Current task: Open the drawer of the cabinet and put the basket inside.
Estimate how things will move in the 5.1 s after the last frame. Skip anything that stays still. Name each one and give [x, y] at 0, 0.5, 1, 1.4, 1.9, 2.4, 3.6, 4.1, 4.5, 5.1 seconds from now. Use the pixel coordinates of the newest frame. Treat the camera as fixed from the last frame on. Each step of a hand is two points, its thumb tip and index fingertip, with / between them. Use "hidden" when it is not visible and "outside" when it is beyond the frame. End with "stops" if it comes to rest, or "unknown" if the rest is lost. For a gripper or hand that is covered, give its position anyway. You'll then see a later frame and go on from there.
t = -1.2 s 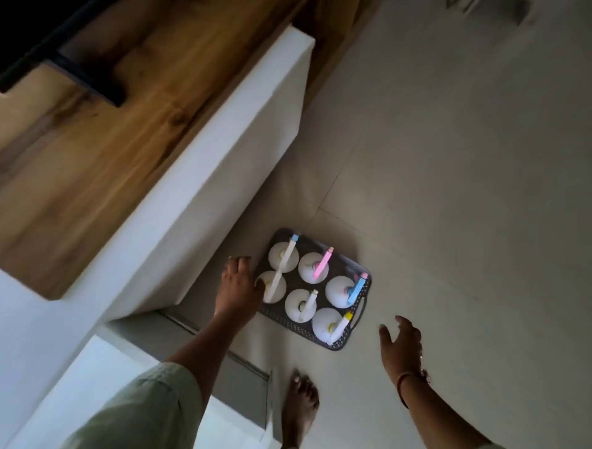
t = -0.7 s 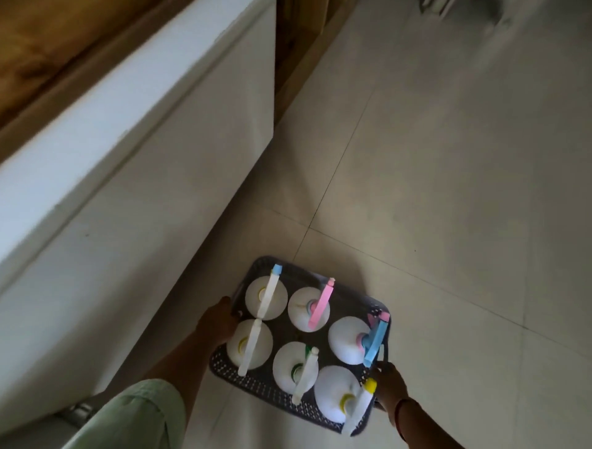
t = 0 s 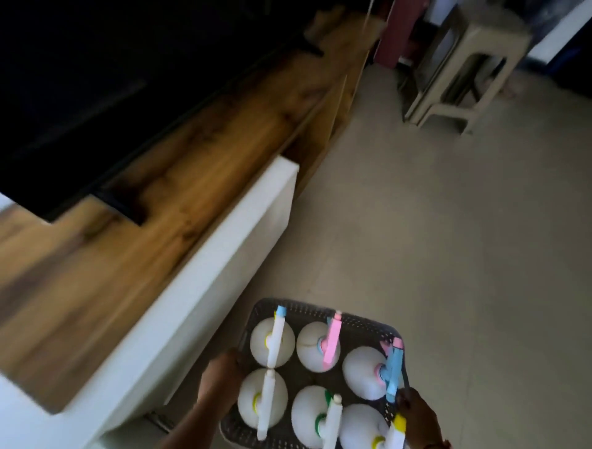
gray basket of spray bottles: [316, 381] outside outside hidden outside outside outside outside stops
white cabinet drawer: [134, 437] [134, 437] [134, 437] [134, 437] [134, 437] [134, 437] [134, 437] [134, 437] outside outside
left hand: [240, 358]/[237, 356] outside unknown
right hand: [398, 400]/[396, 398] [426, 441]/[414, 434] outside outside outside outside outside outside outside outside

